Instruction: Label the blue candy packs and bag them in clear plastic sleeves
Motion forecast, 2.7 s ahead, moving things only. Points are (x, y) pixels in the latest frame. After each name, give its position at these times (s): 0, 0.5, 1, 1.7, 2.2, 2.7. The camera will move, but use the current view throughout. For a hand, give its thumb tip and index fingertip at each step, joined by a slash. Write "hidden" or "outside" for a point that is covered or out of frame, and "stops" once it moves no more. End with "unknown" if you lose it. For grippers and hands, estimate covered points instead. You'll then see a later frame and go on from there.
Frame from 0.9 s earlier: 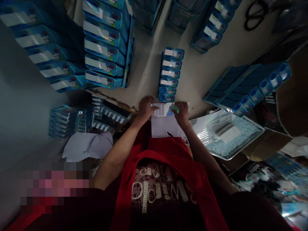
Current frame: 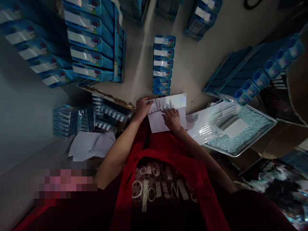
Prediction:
holographic label: hidden (157, 102) (155, 88) (157, 83) stops
holographic label: hidden hidden hidden hidden (166, 98) (157, 93)
left hand: (153, 102)/(153, 100) (141, 89)/(151, 98) (150, 85)/(146, 89) (152, 80)/(149, 83) (160, 95)/(157, 94) (152, 90)/(149, 94)
right hand: (163, 115)/(161, 113) (160, 100)/(166, 103) (160, 85)/(163, 90) (162, 80)/(170, 81) (168, 74)/(176, 83) (162, 91)/(170, 91)

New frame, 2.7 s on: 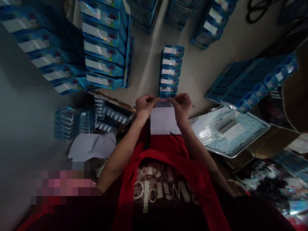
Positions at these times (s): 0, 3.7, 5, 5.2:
label sheet with white backing: (165, 119) (173, 122) stops
left hand: (159, 97)/(156, 100) (166, 102)/(164, 96) (170, 109)/(169, 111) (169, 109)/(168, 111)
right hand: (169, 97)/(176, 98) (187, 101)/(187, 97) (176, 115)/(171, 108) (176, 117)/(171, 111)

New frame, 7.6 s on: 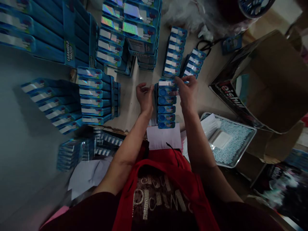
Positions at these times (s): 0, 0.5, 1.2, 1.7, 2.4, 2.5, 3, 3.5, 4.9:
holographic label: hidden (169, 99) (161, 92) stops
left hand: (150, 83)/(146, 84) (168, 93)/(163, 94) (156, 90)/(152, 93) (156, 92)/(151, 96) (162, 126)/(160, 123) (162, 124)/(161, 123) (160, 125)/(161, 126) (158, 123)/(159, 122) (170, 140)/(166, 141)

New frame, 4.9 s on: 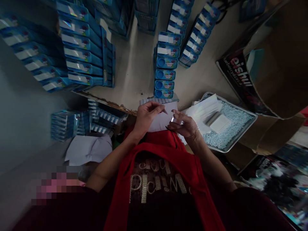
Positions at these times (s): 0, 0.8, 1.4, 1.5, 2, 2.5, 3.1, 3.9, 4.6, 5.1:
holographic label: (166, 112) (164, 80) (160, 62) (161, 62) (164, 62) stops
holographic label: (173, 120) hidden hidden hidden hidden (172, 67) (175, 73) (157, 75) (160, 75) (162, 74)
left hand: (167, 105)/(162, 109) (160, 76)/(158, 79) (155, 59)/(155, 62) (156, 59)/(155, 61) (155, 62)/(149, 59) (172, 71)/(166, 70) (171, 72)/(167, 75) (152, 74)/(149, 78) (156, 75)/(149, 78) (150, 105)/(150, 105)
right hand: (173, 115)/(175, 117) (173, 73)/(176, 81) (170, 57)/(173, 64) (170, 58)/(173, 64) (182, 45)/(187, 57) (180, 28)/(184, 60) (185, 50)/(183, 69) (166, 74)/(175, 71) unknown

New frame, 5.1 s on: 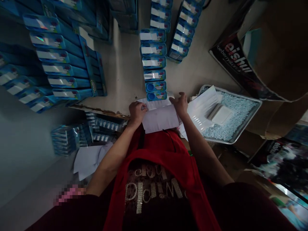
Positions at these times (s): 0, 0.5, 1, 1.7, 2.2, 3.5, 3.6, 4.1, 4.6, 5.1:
holographic label: hidden hidden hidden hidden (180, 106) (150, 87) (150, 87) (153, 87) stops
holographic label: hidden hidden hidden hidden hidden (157, 104) (157, 104) (160, 101) (148, 104) (146, 96)
left hand: (146, 108)/(146, 108) (165, 105)/(165, 104) (164, 103)/(164, 105) (165, 102)/(165, 104) (175, 107)/(175, 106) (145, 85)/(142, 90) (146, 85)/(142, 90) (143, 91)/(138, 93) (150, 103)/(145, 107) (149, 94)/(142, 99)

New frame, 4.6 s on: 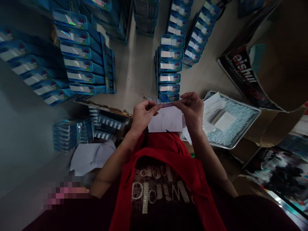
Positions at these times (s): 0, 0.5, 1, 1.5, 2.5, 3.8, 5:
label sheet with white backing: (165, 118) (165, 118) (165, 118) (165, 118) (158, 127) hidden hidden
stack of blue candy packs: (169, 70) (169, 70) (169, 70) (169, 70) (169, 70) (169, 70) (221, 19)
holographic label: (167, 105) (163, 97) (164, 98) (166, 98) (166, 98) hidden hidden
left hand: (165, 104)/(158, 107) (163, 95)/(154, 99) (157, 96)/(151, 93) (152, 108)/(150, 104) (152, 122)/(153, 121) (104, 146)/(103, 143) unknown
right hand: (173, 99)/(182, 97) (170, 95)/(178, 96) (170, 92)/(179, 90) (170, 107)/(173, 102) (168, 125)/(161, 117) (149, 126)/(145, 124) (221, 51)/(211, 45)

